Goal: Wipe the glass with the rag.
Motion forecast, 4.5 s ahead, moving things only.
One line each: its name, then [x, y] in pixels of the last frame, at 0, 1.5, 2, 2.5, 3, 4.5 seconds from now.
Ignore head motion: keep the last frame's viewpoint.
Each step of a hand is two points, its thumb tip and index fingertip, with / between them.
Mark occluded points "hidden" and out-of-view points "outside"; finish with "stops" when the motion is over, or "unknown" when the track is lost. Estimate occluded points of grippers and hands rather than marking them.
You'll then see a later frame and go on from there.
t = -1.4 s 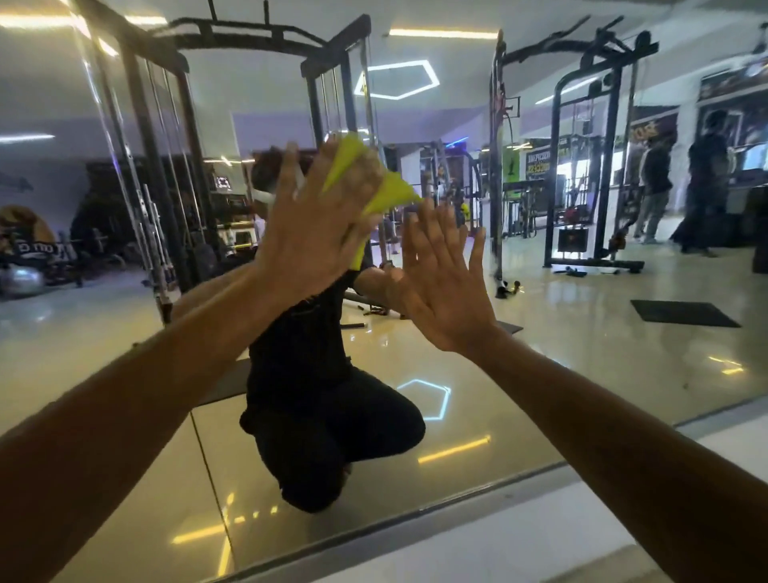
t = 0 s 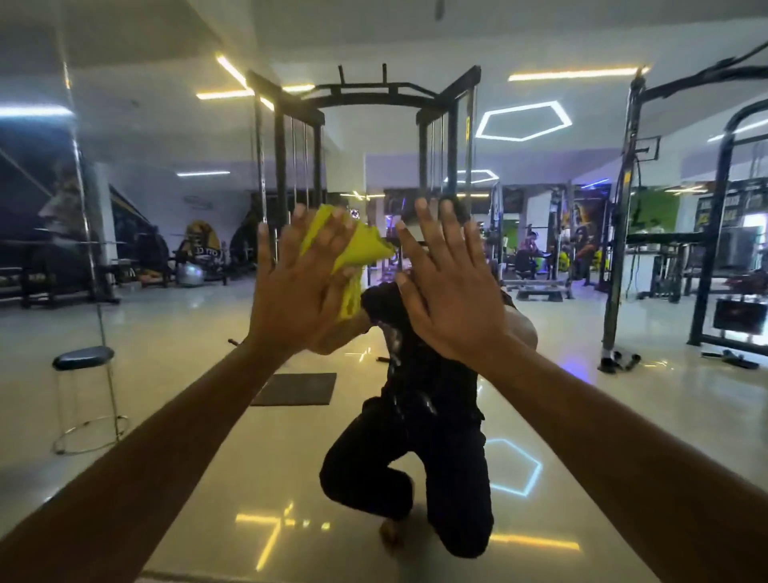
yellow cleaning rag: [346, 249] [466, 193] [402, 288] [421, 382] [409, 441] [312, 286]
left hand: [347, 260]/[340, 210] [466, 208]/[476, 155] [415, 301]/[410, 248] [424, 403]/[424, 356] [406, 464]/[429, 424] [320, 289]/[289, 246]
right hand: [405, 271]/[408, 217] [517, 300]/[546, 243] [482, 342]/[496, 287] [472, 367]/[476, 315] [434, 356]/[434, 307] [412, 353]/[421, 298]

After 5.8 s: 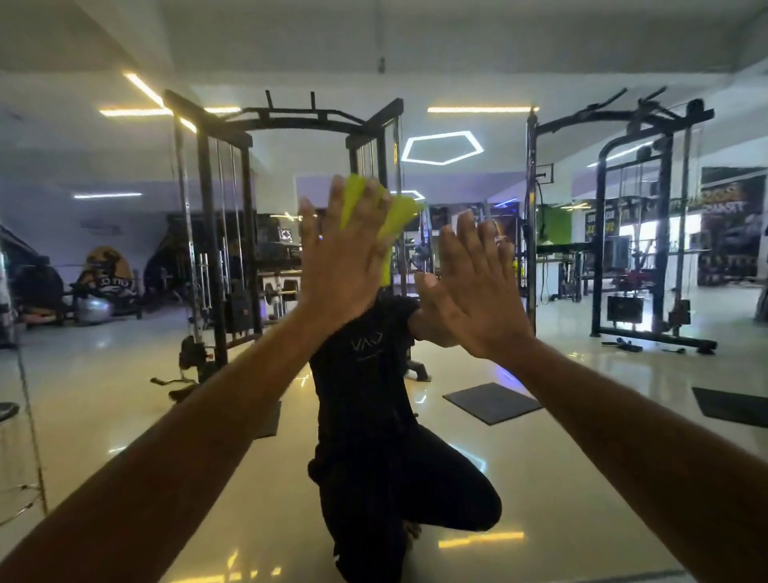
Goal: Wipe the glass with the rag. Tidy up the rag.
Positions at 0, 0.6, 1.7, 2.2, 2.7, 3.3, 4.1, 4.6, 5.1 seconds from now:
yellow cleaning rag: [376, 216] [415, 205] [469, 357] [417, 385] [503, 461] outside outside outside outside
left hand: [393, 234]/[387, 183] [416, 218]/[424, 171] [463, 378]/[480, 336] [420, 401]/[412, 355] [511, 473]/[493, 430] outside outside outside outside
right hand: [431, 277]/[452, 224] [458, 289]/[494, 222] [519, 352]/[539, 300] [520, 410]/[526, 366] [546, 504]/[554, 456] outside outside outside outside

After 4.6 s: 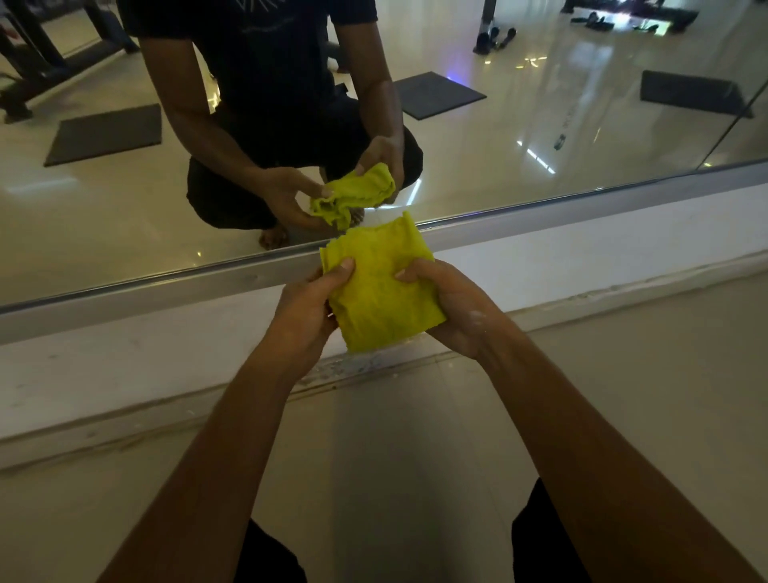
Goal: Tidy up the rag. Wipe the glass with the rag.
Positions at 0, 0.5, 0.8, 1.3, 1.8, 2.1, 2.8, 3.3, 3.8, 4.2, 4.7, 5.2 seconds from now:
yellow cleaning rag: [380, 284] [405, 258] [463, 198] [411, 245] [429, 241] [438, 240] [486, 230] [462, 237] [393, 254] [348, 260] [359, 254] [283, 274]
left hand: [346, 260]/[348, 255] [350, 252]/[340, 248] [364, 259]/[356, 248] [337, 272]/[335, 252] [341, 270]/[338, 247] [341, 262]/[340, 241] [386, 254]/[383, 232] [385, 259]/[381, 235] [327, 272]/[324, 248] [283, 285]/[280, 260] [221, 288]/[218, 272] [200, 285]/[192, 279]
right hand: [395, 273]/[385, 257] [419, 246]/[419, 236] [453, 233]/[462, 217] [390, 245]/[405, 206] [405, 244]/[420, 227] [420, 241]/[432, 226] [470, 229]/[483, 211] [442, 243]/[448, 220] [375, 258]/[385, 230] [335, 264]/[343, 237] [343, 254]/[354, 235] [258, 286]/[262, 258]

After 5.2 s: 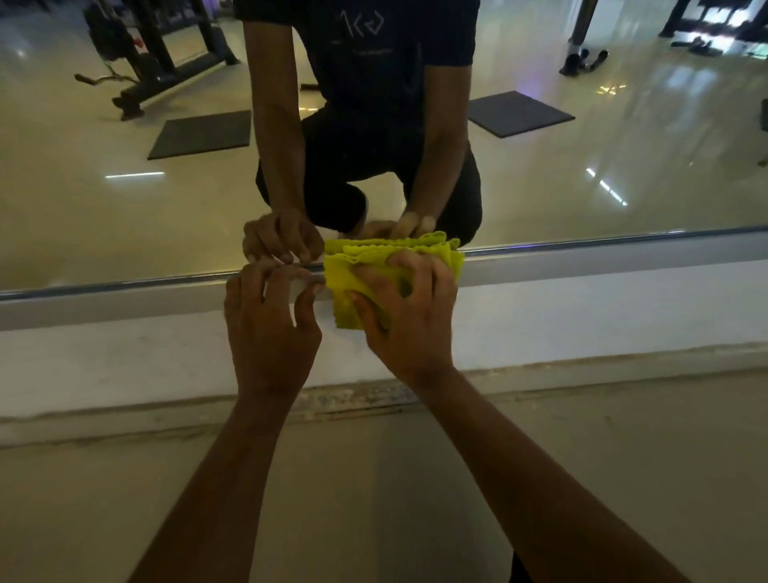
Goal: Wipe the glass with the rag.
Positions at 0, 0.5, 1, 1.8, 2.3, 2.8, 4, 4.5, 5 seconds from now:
yellow cleaning rag: [390, 281] [370, 287] [320, 282] [117, 309] [17, 320] outside outside outside outside
left hand: [304, 283]/[296, 275] [262, 319]/[247, 279] [169, 322]/[146, 287] outside outside outside outside outside outside
right hand: [361, 291]/[372, 261] [346, 288]/[356, 260] [290, 285]/[305, 266] [88, 306]/[103, 285] outside outside outside outside outside

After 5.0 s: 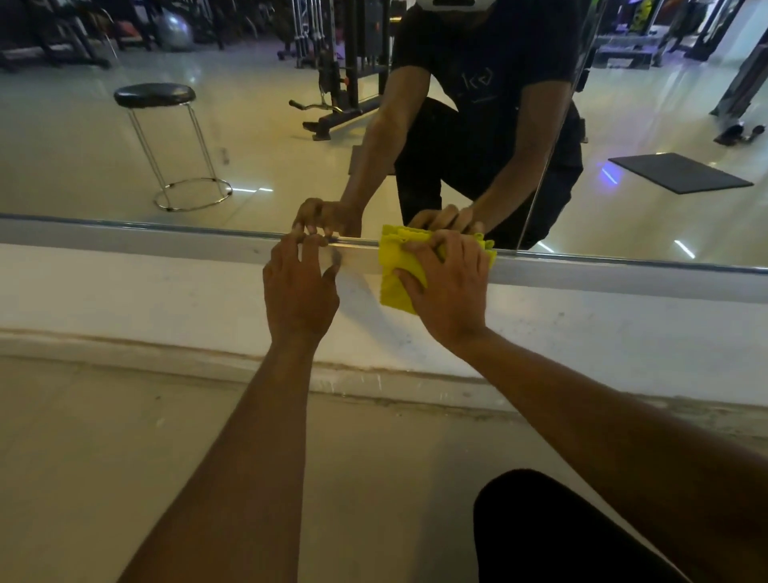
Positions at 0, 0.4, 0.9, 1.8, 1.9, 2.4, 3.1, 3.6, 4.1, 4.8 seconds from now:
yellow cleaning rag: [430, 273] [500, 281] [517, 279] [449, 268] [397, 267] [343, 266] [330, 263] [233, 253] [180, 251] [279, 262]
left hand: [334, 263]/[316, 240] [365, 267]/[348, 244] [399, 274]/[388, 250] [315, 277]/[295, 246] [313, 276]/[296, 243] [274, 258]/[266, 235] [240, 260]/[234, 239] [170, 244]/[176, 232] [143, 244]/[125, 226] [177, 255]/[164, 229]
right hand: [406, 262]/[421, 242] [477, 275]/[491, 248] [496, 276]/[509, 254] [428, 263]/[437, 247] [378, 258]/[386, 247] [323, 261]/[333, 237] [313, 259]/[323, 235] [211, 251]/[222, 227] [169, 254]/[167, 223] [264, 257]/[277, 233]

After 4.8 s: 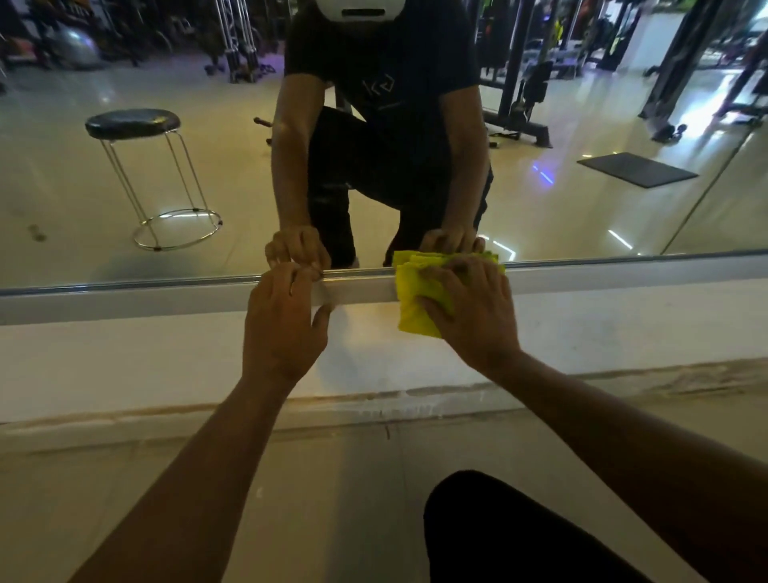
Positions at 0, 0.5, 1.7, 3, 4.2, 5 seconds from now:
yellow cleaning rag: [444, 297] [524, 291] [398, 295] [278, 298] [280, 298] [228, 305]
left hand: [326, 305]/[309, 278] [409, 299]/[404, 268] [321, 296]/[311, 277] [211, 327]/[190, 288] [125, 321]/[111, 290] [84, 327]/[80, 287]
right hand: [425, 294]/[436, 267] [505, 289]/[518, 262] [376, 298]/[384, 271] [263, 302]/[262, 270] [262, 305]/[272, 279] [216, 302]/[225, 280]

